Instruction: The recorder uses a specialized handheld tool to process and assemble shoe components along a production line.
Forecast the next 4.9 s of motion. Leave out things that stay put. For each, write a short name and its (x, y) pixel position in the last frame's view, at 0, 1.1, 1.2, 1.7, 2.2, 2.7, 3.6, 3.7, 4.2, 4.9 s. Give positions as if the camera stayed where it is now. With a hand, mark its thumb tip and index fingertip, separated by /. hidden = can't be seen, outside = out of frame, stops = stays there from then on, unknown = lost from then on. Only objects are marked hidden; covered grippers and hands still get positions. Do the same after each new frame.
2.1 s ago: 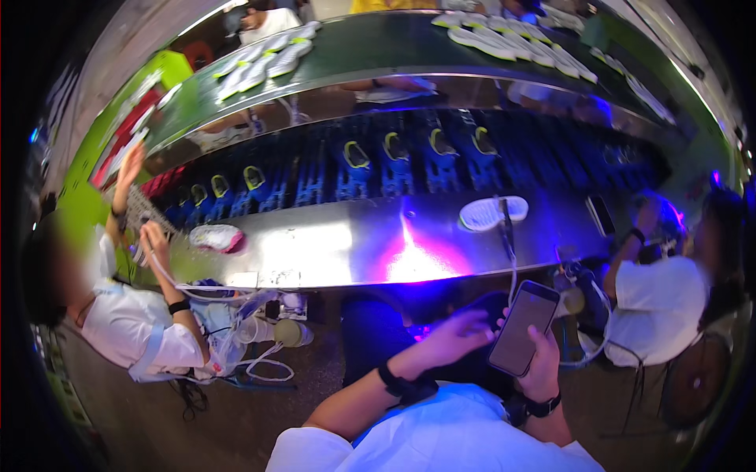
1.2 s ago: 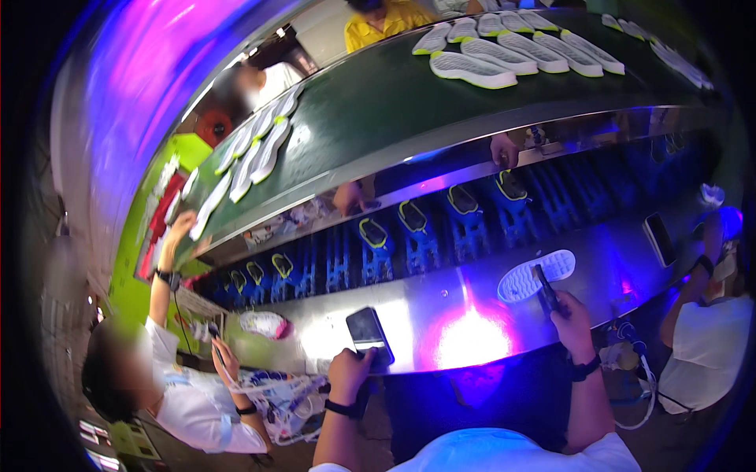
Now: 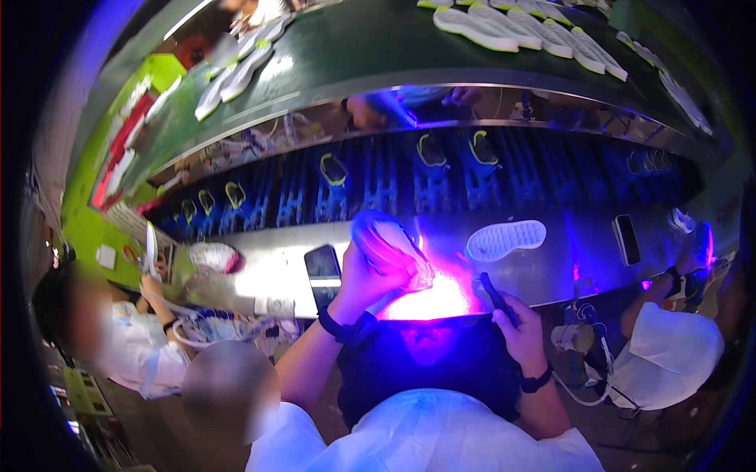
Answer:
black glue brush with hose: (499, 300) (453, 328) (452, 328) (466, 339) (486, 354) (515, 336) (500, 296) (502, 301) (508, 316) (519, 344)
blue shoe upper with lime collar: (391, 250) (411, 333) (411, 334) (416, 331) (429, 327) (455, 306) (449, 312) (452, 320) (459, 336) (459, 322)
left hand: (409, 273)/(391, 235) (417, 370)/(420, 344) (417, 371)/(421, 344) (431, 369)/(428, 336) (452, 355)/(445, 317) (484, 322)/(469, 280) (443, 350)/(436, 288) (447, 362)/(447, 300) (454, 354)/(443, 317) (458, 326)/(456, 299)
right hand: (495, 314)/(498, 295) (460, 339)/(461, 323) (460, 340)/(460, 323) (473, 352)/(471, 333) (487, 369)/(484, 350) (515, 353)/(520, 331) (506, 313)/(506, 288) (506, 318)/(504, 293) (505, 331)/(505, 312) (521, 361)/(516, 343)

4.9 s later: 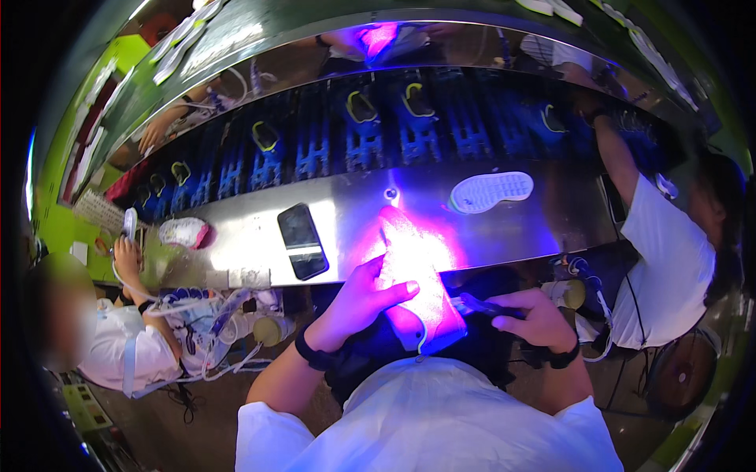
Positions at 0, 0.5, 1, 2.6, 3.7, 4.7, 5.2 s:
black glue brush with hose: (487, 308) (480, 296) (515, 306) (496, 287) (523, 235) (549, 251) (527, 263)
blue shoe upper with lime collar: (417, 283) (415, 282) (426, 276) (429, 301) (285, 132) stops
blue shoe upper with lime collar: (418, 107) (418, 107) (418, 107) (418, 107) (418, 107) (461, 244) (457, 272)
left hand: (415, 288)/(413, 256) (413, 286)/(408, 256) (423, 266)/(413, 246) (403, 278)/(444, 283) (325, 87)/(312, 87) (439, 262)/(460, 233) (458, 286)/(440, 241)
right hand: (493, 325)/(486, 303) (484, 313)/(479, 289) (516, 324)/(513, 300) (490, 298)/(487, 272) (521, 257)/(522, 241) (544, 268)/(547, 239) (527, 278)/(525, 252)

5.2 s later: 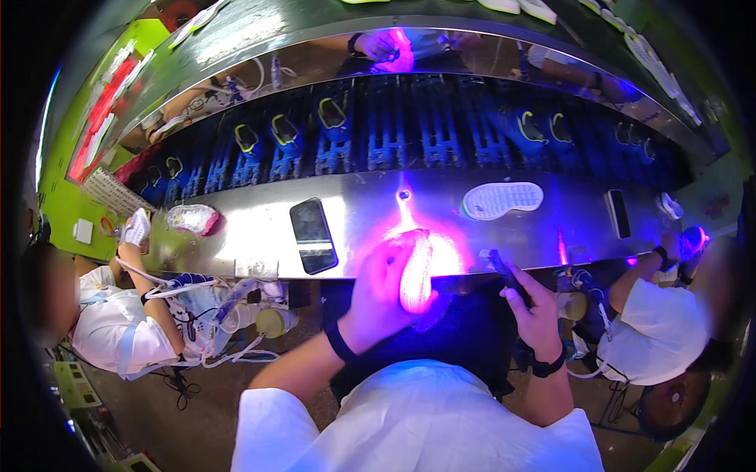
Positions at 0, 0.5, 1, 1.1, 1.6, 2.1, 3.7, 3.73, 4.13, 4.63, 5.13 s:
black glue brush with hose: (509, 277) (460, 261) (463, 267) (465, 276) (473, 299) (488, 308) (520, 257) (523, 254) (528, 259) (521, 278) (524, 291)
blue shoe upper with lime collar: (413, 274) (406, 287) (411, 284) (411, 282) (417, 282) (434, 281) (462, 243) (461, 246) (479, 273) (480, 280) (484, 274)
left hand: (433, 296)/(414, 247) (417, 327)/(421, 300) (419, 327)/(426, 301) (418, 327)/(426, 301) (425, 324)/(432, 294) (449, 324)/(447, 284) (452, 281)/(452, 218) (452, 287)/(449, 224) (472, 323)/(470, 254) (477, 299)/(463, 278) (474, 286)/(462, 262)
right hand: (508, 293)/(507, 266) (465, 272)/(463, 252) (465, 281)/(464, 260) (466, 291)/(463, 270) (475, 312)/(469, 290) (488, 321)/(482, 296) (517, 273)/(514, 247) (519, 270)/(516, 244) (527, 277)/(524, 249) (519, 293)/(516, 268) (527, 307)/(519, 283)

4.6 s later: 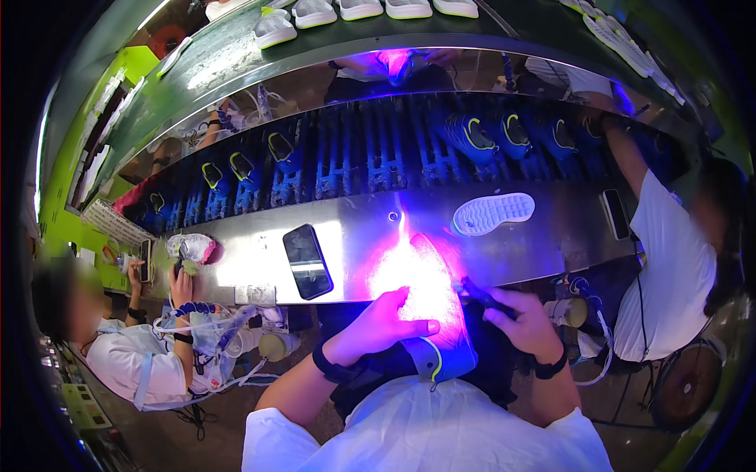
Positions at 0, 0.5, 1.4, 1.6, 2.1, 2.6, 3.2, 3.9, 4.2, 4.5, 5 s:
black glue brush with hose: (488, 300) (492, 313) (504, 315) (517, 321) (504, 304) (485, 292) (509, 286) (510, 292) (486, 297) (487, 312) (490, 307)
blue shoe upper with lime collar: (432, 308) (436, 303) (438, 300) (439, 291) (427, 308) (421, 309) (445, 304) (445, 312) (428, 318) (418, 322) (440, 266)
left hand: (434, 326)/(427, 300) (431, 313)/(424, 285) (433, 301)/(427, 276) (435, 288)/(427, 265) (398, 294)/(424, 305) (397, 301)/(434, 319) (412, 298)/(464, 307) (420, 303)/(483, 334) (412, 309)/(463, 324) (399, 316)/(443, 319) (435, 300)/(425, 235)
right hand: (486, 315)/(482, 289) (495, 329)/(487, 304) (508, 330)/(497, 306) (521, 338)/(513, 314) (510, 319)/(499, 290) (494, 308)/(482, 281) (518, 301)/(510, 273) (516, 305)/(507, 278) (496, 311)/(484, 285) (499, 322)/(488, 301) (490, 317)/(490, 291)

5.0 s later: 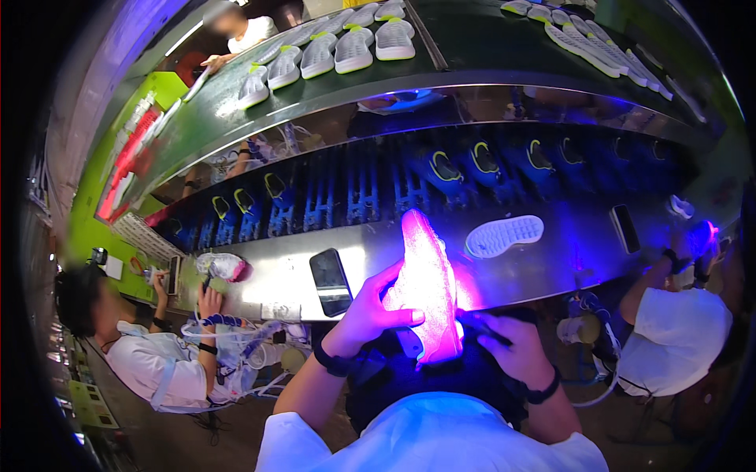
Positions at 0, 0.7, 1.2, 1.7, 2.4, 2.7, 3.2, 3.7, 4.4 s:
black glue brush with hose: (482, 328) (536, 286) (526, 258) (524, 264) (526, 260) (516, 251) (563, 293) (515, 302) (494, 316)
blue shoe upper with lime collar: (426, 289) (354, 195) (337, 188) stops
blue shoe upper with lime collar: (444, 170) (444, 170) (437, 171) (404, 174) (383, 181) stops
blue shoe upper with lime collar: (484, 162) (484, 162) (484, 162) (484, 162) (469, 181) (472, 274) (473, 289) (440, 318) (440, 326)
left hand: (422, 320)/(417, 261) (355, 164)/(347, 157) (440, 145)/(431, 137) (405, 157)/(390, 152) (452, 175)/(444, 174) (427, 297)/(422, 266) (483, 298)/(495, 279) (470, 354)/(445, 311) (451, 363)/(456, 341)
right hand: (481, 338)/(481, 312) (530, 306)/(532, 289) (520, 279)/(522, 263) (518, 281)/(520, 263) (521, 277)/(522, 261) (514, 270)/(513, 256) (558, 309)/(564, 280) (518, 315)/(517, 291) (493, 327)/(491, 306)

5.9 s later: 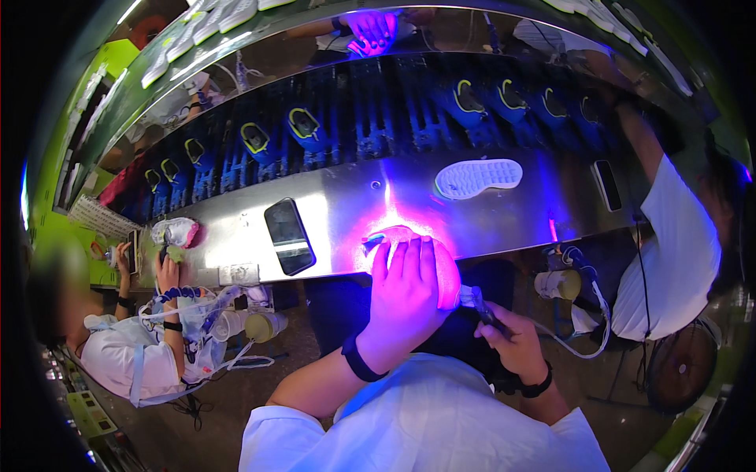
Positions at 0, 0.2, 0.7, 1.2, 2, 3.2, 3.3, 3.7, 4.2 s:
black glue brush with hose: (488, 314) (495, 295) (487, 241) (487, 242) (490, 287) (520, 266) (520, 262) (509, 239) (509, 231)
blue shoe upper with lime collar: (416, 267) (422, 254) (422, 220) (425, 265) (436, 274) (444, 275) (445, 273) (444, 259) (449, 262)
left hand: (447, 288)/(428, 243) (455, 272)/(432, 225) (406, 251)/(402, 188) (424, 318)/(416, 238) (440, 284)/(431, 261) (412, 255)/(438, 265) (412, 254)/(441, 264) (420, 251)/(463, 263) (418, 252)/(462, 257)
right hand: (480, 330)/(479, 300) (494, 311)/(496, 283) (481, 262)/(480, 235) (484, 261)/(476, 227) (493, 301)/(487, 277) (530, 279)/(518, 249) (531, 275)/(518, 246) (512, 253)/(503, 227) (517, 247)/(509, 217)

